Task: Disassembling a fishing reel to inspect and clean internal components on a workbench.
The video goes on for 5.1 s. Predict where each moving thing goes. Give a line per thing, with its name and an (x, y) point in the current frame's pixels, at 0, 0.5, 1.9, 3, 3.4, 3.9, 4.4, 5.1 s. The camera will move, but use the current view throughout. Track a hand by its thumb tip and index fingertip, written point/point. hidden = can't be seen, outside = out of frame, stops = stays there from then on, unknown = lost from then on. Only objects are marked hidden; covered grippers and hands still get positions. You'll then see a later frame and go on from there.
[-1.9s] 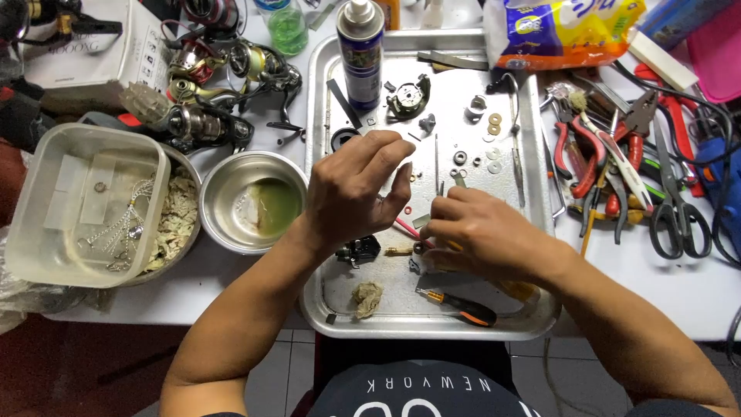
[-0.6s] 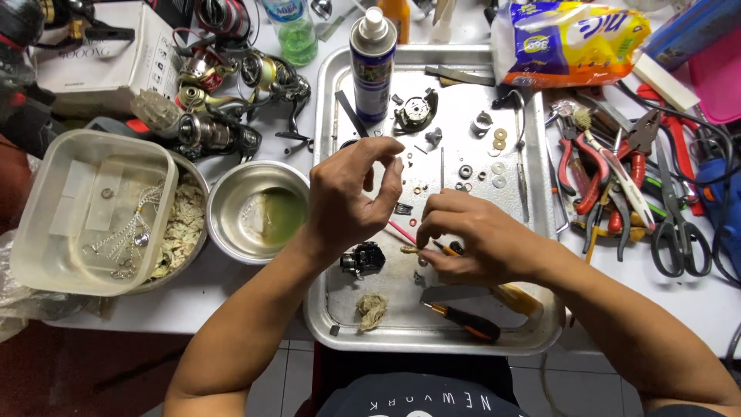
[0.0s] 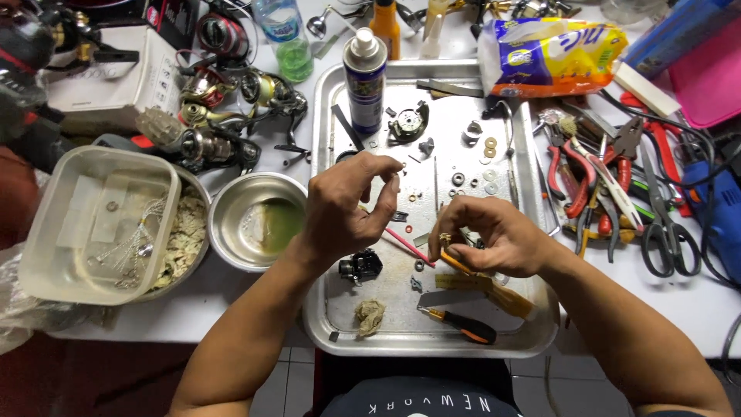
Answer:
black reel body housing: (360, 268) (361, 266) (433, 185) stops
brass pinion gear shaft: (445, 240) (453, 220) (455, 184) (458, 190) (454, 190) (458, 190) (453, 195) (460, 178)
left hand: (395, 177)/(402, 171) (347, 283)/(355, 241) (418, 197)/(411, 183) (417, 197)/(411, 181) (418, 197)/(412, 181) (418, 199)/(411, 179) (425, 203)/(413, 179) (417, 207)/(418, 168)
right hand: (441, 254)/(442, 248) (461, 229)/(455, 214) (470, 198)/(481, 179) (465, 193)/(475, 185) (465, 193)/(470, 189) (469, 192)/(477, 188) (469, 200)/(472, 181) (474, 185)/(467, 168)

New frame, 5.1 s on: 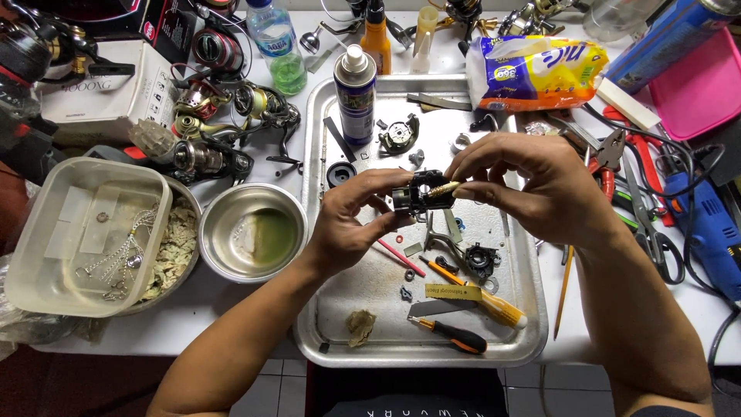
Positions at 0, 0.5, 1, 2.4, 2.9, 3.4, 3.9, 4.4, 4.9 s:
black reel body housing: (423, 193) (405, 195) (394, 194) (411, 215) (410, 214) (399, 224) (393, 224) (392, 217) (391, 211)
brass pinion gear shaft: (446, 188) (435, 199) (456, 180) (426, 215) (420, 209) (416, 205) (416, 205) (411, 201) (409, 198)
left hand: (406, 215)/(406, 177) (385, 208)/(397, 173) (393, 209)/(395, 178) (424, 232)/(419, 197) (421, 233)/(417, 200) (395, 191)/(405, 204) (391, 184)/(402, 205) (387, 178)/(415, 198) (379, 176)/(412, 191)
right hand: (459, 194)/(453, 177) (448, 204)/(439, 191) (473, 184)/(471, 170) (425, 220)/(434, 210) (429, 219)/(431, 211) (427, 211)/(418, 198) (429, 212)/(423, 200) (423, 196)/(424, 200) (446, 176)/(444, 195)

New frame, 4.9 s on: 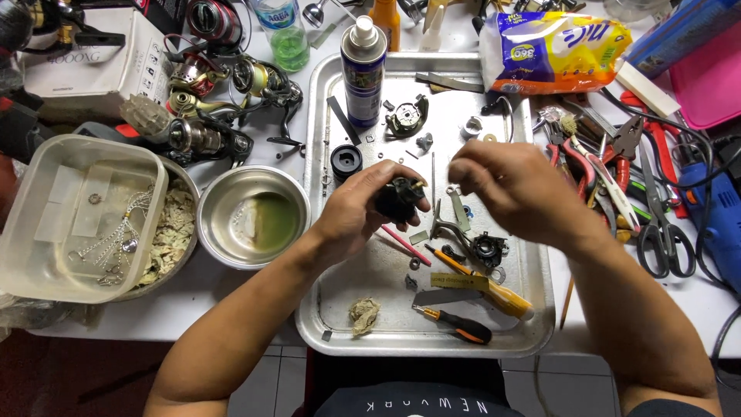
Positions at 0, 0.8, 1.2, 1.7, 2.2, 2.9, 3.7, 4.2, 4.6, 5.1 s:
black reel body housing: (398, 199) (404, 178) (410, 188) (420, 200) (416, 213) (419, 225) stops
brass pinion gear shaft: (418, 185) (405, 165) (413, 183) (426, 198) (427, 212) (435, 223) hidden hidden hidden hidden
small blue-ringed bearing: (468, 212) (474, 203) (476, 200) (479, 195) (469, 210) (450, 215) (441, 219) (437, 222) (432, 222) (431, 224)
left hand: (386, 162)/(421, 178) (406, 190)/(419, 149) (422, 210)/(422, 166) (435, 225)/(431, 183) (433, 233)/(430, 195) (439, 244)/(427, 209) (432, 238)/(426, 209) (430, 245)/(429, 211) (431, 252)/(434, 206) (421, 236)/(439, 205)
right hand: (459, 163)/(455, 183) (472, 227)/(479, 204) (479, 213)/(485, 193) (480, 211)/(483, 189) (477, 221)/(465, 203) (454, 230)/(447, 204) (445, 228)/(444, 209) (442, 232)/(439, 212) stops

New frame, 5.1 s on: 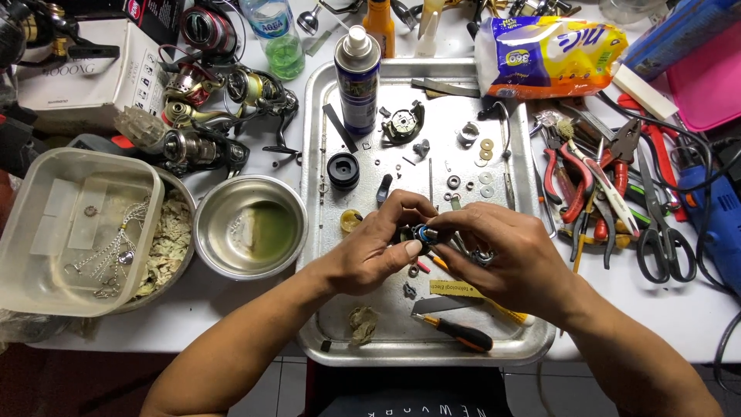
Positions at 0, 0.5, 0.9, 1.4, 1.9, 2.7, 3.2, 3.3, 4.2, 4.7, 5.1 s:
left hand: (418, 245)/(436, 213) (415, 243)/(436, 215) (413, 244)/(434, 214) (412, 244)/(433, 212) (417, 247)/(429, 217) (427, 250)/(429, 215) (429, 236)/(433, 215) (429, 237)/(433, 216) (435, 238)/(437, 220) stops
right hand: (437, 244)/(431, 224) (435, 255)/(425, 231) (437, 254)/(421, 230) (438, 256)/(423, 235) (441, 240)/(430, 224) (434, 239)/(440, 227) (440, 233)/(440, 221) (441, 232)/(439, 222) (448, 229)/(440, 220) (451, 231)/(443, 228) (455, 226)/(444, 227)

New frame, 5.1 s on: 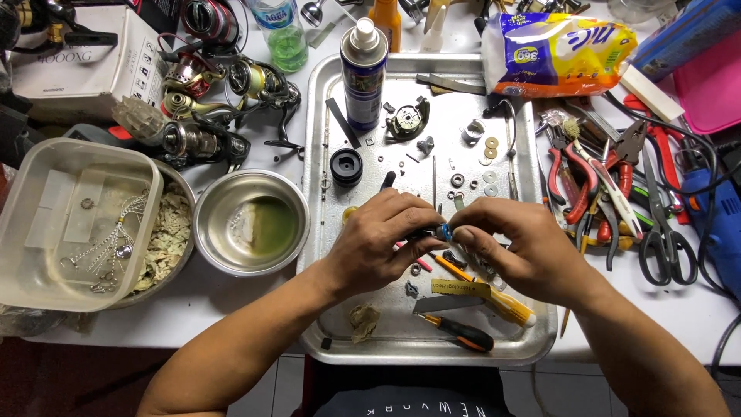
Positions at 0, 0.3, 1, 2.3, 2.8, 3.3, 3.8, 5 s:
black reel body housing: (421, 235) (422, 235) (413, 235) (407, 224) stops
left hand: (443, 239)/(447, 223) (441, 239)/(445, 222) (441, 235)/(441, 219) (434, 225)/(436, 218) (434, 231)/(436, 225) (437, 230)/(440, 221) (437, 235)/(440, 226) (433, 222)/(429, 220)
right hand: (461, 227)/(449, 227) (453, 228)/(447, 235) (454, 231)/(443, 228) (446, 229)/(442, 208) (453, 239)/(440, 209) (457, 235)/(450, 217) (457, 239)/(450, 217) (442, 226)/(441, 221)

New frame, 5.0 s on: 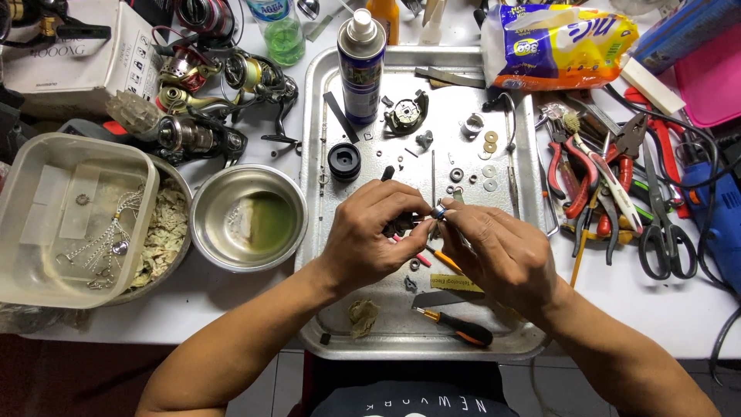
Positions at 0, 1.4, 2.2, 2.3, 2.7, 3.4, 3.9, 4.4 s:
black reel body housing: (404, 222) (402, 219) (410, 224) (413, 224) (422, 229) (427, 235) (422, 237) (418, 236)
small blue-ringed bearing: (440, 212) (441, 225) (455, 224) (459, 224) (456, 230) (445, 236) (442, 240) (435, 253)
left hand: (432, 217)/(428, 214) (432, 232)/(434, 225) (433, 243)/(446, 214) (438, 246)/(453, 215) (428, 248)/(436, 208) (425, 252)/(438, 219) (423, 257)/(440, 219) (417, 268)/(439, 211)
right hand: (441, 220)/(440, 215) (439, 232)/(440, 208) (452, 231)/(454, 207) (456, 232)/(457, 209) (456, 238)/(455, 214) (447, 243)/(446, 218) (441, 247)/(439, 221) (434, 256)/(434, 236)

